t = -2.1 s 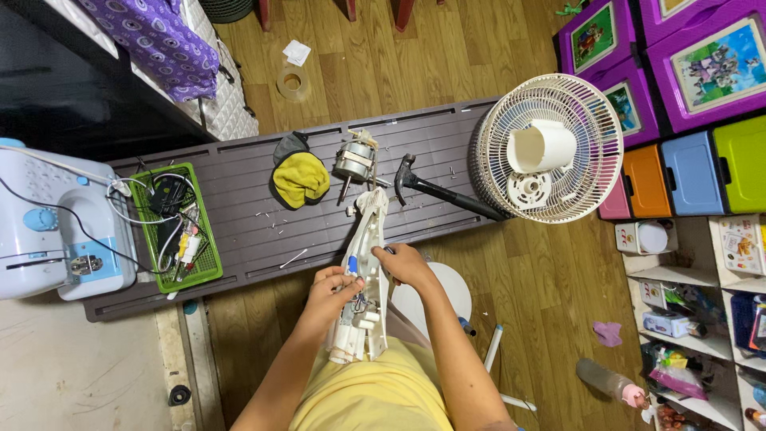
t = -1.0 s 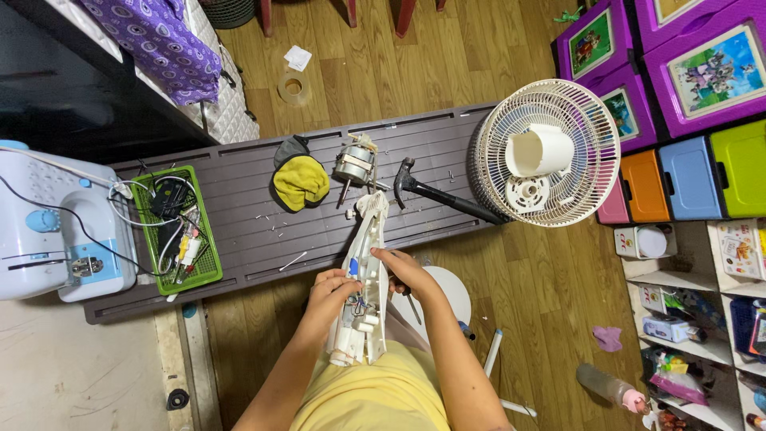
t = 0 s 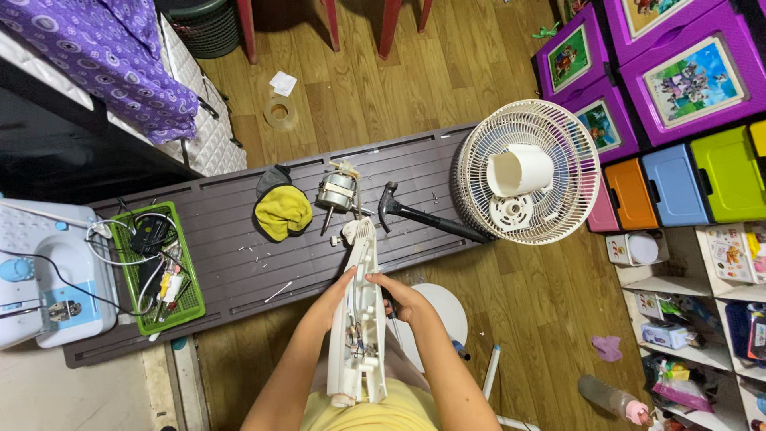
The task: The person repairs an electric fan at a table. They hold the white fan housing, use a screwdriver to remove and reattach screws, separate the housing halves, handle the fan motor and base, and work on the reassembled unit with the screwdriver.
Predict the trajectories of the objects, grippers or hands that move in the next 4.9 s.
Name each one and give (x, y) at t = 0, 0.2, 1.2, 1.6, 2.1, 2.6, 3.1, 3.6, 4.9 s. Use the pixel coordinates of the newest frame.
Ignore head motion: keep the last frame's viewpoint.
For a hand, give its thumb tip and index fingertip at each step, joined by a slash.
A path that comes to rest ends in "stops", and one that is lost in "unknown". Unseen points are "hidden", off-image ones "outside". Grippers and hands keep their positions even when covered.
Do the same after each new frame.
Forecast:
white fan housing with blue badge: (349, 311) (350, 311) (348, 313) (349, 309) (348, 306) (346, 305) (350, 305) (346, 301) (300, 290)
white housing cover panel: (375, 321) (380, 315) (384, 310) (384, 307) (382, 307) (392, 303) (413, 305) (416, 297) (398, 256)
black-handled screwdriver: (391, 311) (399, 312) hidden hidden hidden hidden hidden hidden (427, 267)
left hand: (357, 265)/(380, 283) (354, 266)/(375, 282) (357, 313)/(365, 311) (372, 349)/(381, 342) (375, 353)/(378, 344) (367, 351)/(369, 340) (366, 353)/(371, 351) (393, 338)/(388, 332) (291, 282)/(295, 294)
right hand: (367, 277)/(369, 286) (372, 276)/(372, 288) (394, 272)/(368, 270) (390, 270)/(362, 266) (384, 268)/(360, 268) (380, 270)/(364, 271) (407, 264)/(388, 271) (407, 255)/(387, 260) (404, 216)/(401, 227)

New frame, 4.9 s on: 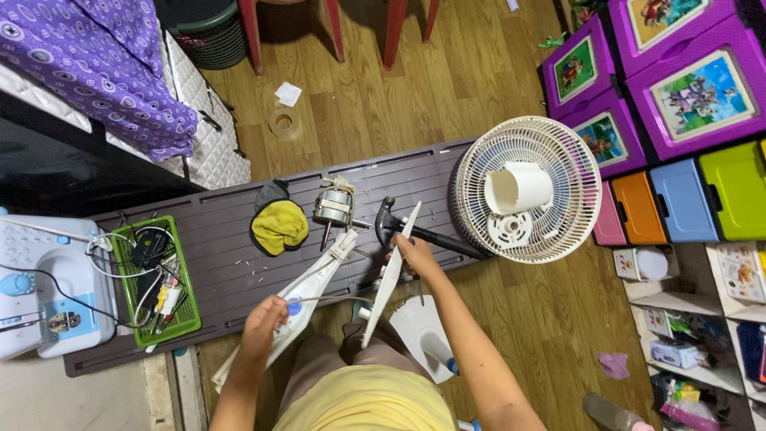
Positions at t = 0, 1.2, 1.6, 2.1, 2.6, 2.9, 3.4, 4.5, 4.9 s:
white fan housing with blue badge: (291, 309) (284, 276) (286, 276) (288, 272) (290, 275) stops
white housing cover panel: (390, 275) (370, 248) (404, 248) (412, 239) (411, 224) (408, 223) (412, 228) stops
black-handled screwdriver: (419, 287) (391, 257) (425, 251) hidden hidden hidden hidden (417, 279) (381, 243)
left hand: (281, 301)/(285, 313) (337, 264)/(333, 270) (332, 259)/(328, 265) (336, 272)/(333, 263) (307, 304)/(301, 281) (288, 319)/(275, 292) (255, 336)/(237, 318) (256, 328)/(245, 318) (253, 337)/(247, 331)
right hand: (396, 236)/(394, 246) (382, 220)/(377, 229) (417, 228)/(404, 232) (411, 210)/(418, 222) (403, 197)/(428, 204) (399, 197)/(421, 205) (396, 215)/(428, 215) (426, 238)/(433, 246) (380, 209)/(386, 204)

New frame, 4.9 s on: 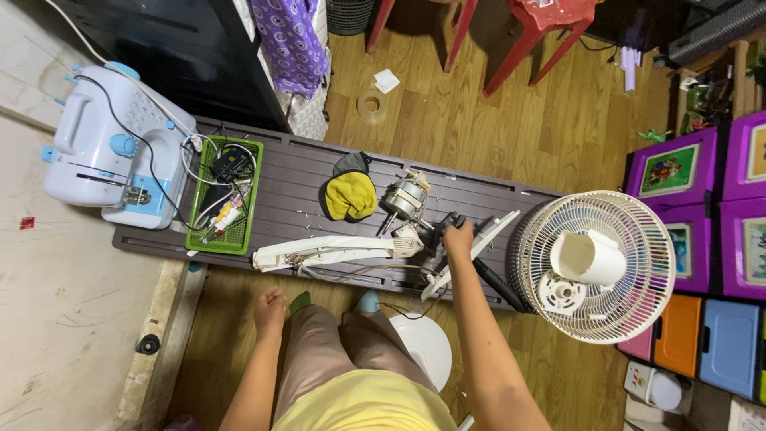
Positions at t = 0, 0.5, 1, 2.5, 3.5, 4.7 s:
white fan housing with blue badge: (334, 250) (334, 250) (334, 250) (324, 254) (321, 250) (317, 251)
black-handled screwdriver: (439, 254) (424, 233) (388, 253) stops
left hand: (284, 287)/(279, 280) (272, 306)/(265, 297) (290, 270)/(285, 268) (278, 269)/(284, 263) (271, 260)/(280, 259) (275, 271)/(276, 254)
right hand: (448, 222)/(454, 220) (426, 219)/(437, 220) (419, 235)/(423, 231) (289, 316)/(294, 316) (262, 312)/(265, 310) (265, 299)/(274, 289)

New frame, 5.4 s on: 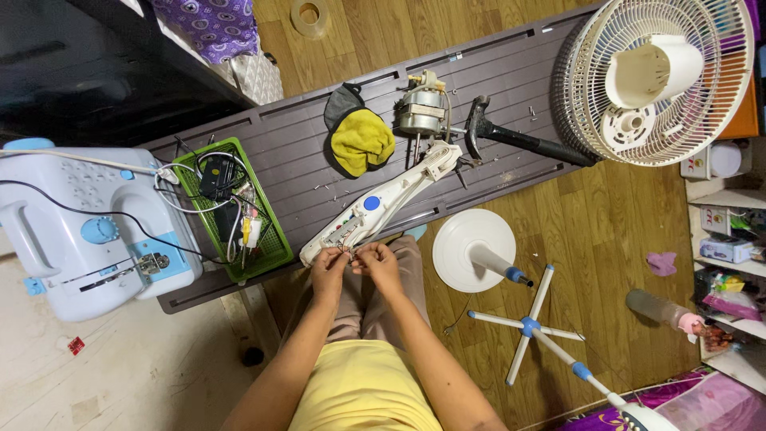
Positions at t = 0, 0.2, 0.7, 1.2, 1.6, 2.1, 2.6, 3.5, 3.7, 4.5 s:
left hand: (349, 244)/(346, 240) (353, 244)/(348, 239) (351, 245)/(348, 238) (349, 249)/(348, 238) (348, 251)/(347, 241) (353, 247)/(352, 240) (352, 248)/(349, 240) (349, 281)/(352, 253) (339, 266)/(338, 241) (347, 254)/(347, 240)

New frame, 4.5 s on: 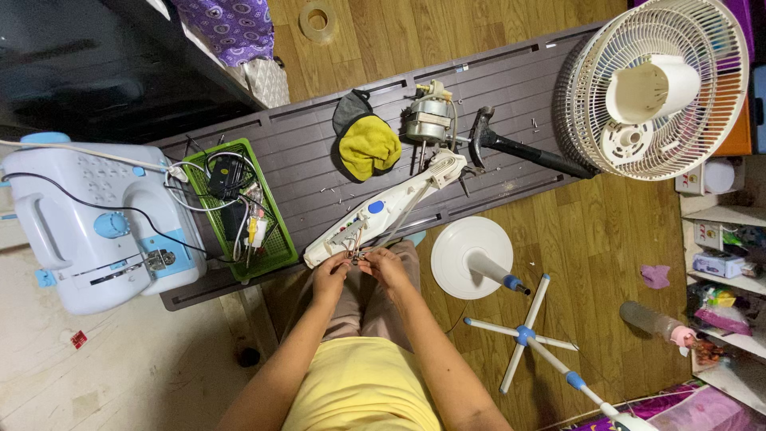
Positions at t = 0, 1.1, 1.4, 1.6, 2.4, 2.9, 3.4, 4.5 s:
left hand: (351, 257)/(352, 243) (350, 249)/(352, 247) (351, 247)/(352, 247) (351, 247)/(352, 247) (352, 258)/(355, 248) (337, 273)/(321, 235) (329, 263)/(315, 223) (327, 264)/(309, 214)
right hand: (364, 247)/(359, 246) (363, 247)/(359, 250) (365, 244)/(361, 248) (367, 243)/(364, 245) (369, 242)/(364, 245) (367, 236)/(361, 240) stops

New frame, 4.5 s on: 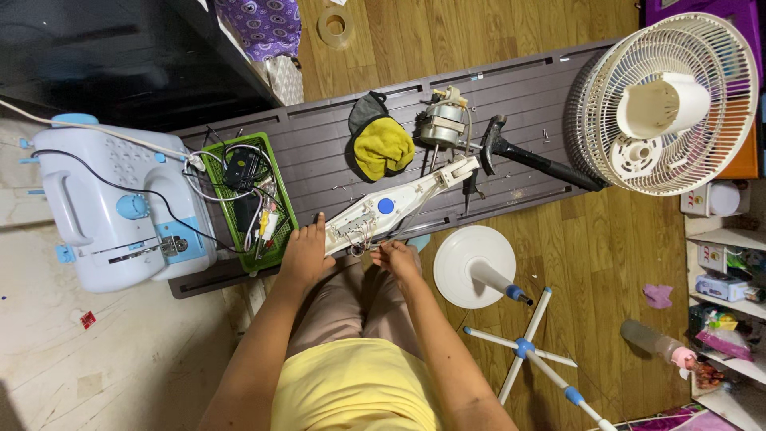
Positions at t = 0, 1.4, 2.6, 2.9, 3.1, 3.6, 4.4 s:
right hand: (379, 234)/(373, 238) (381, 238)/(374, 240) (382, 243)/(378, 248) (386, 239)/(381, 240) (386, 232)/(381, 232) (387, 235)/(382, 236) (392, 247)/(388, 244)

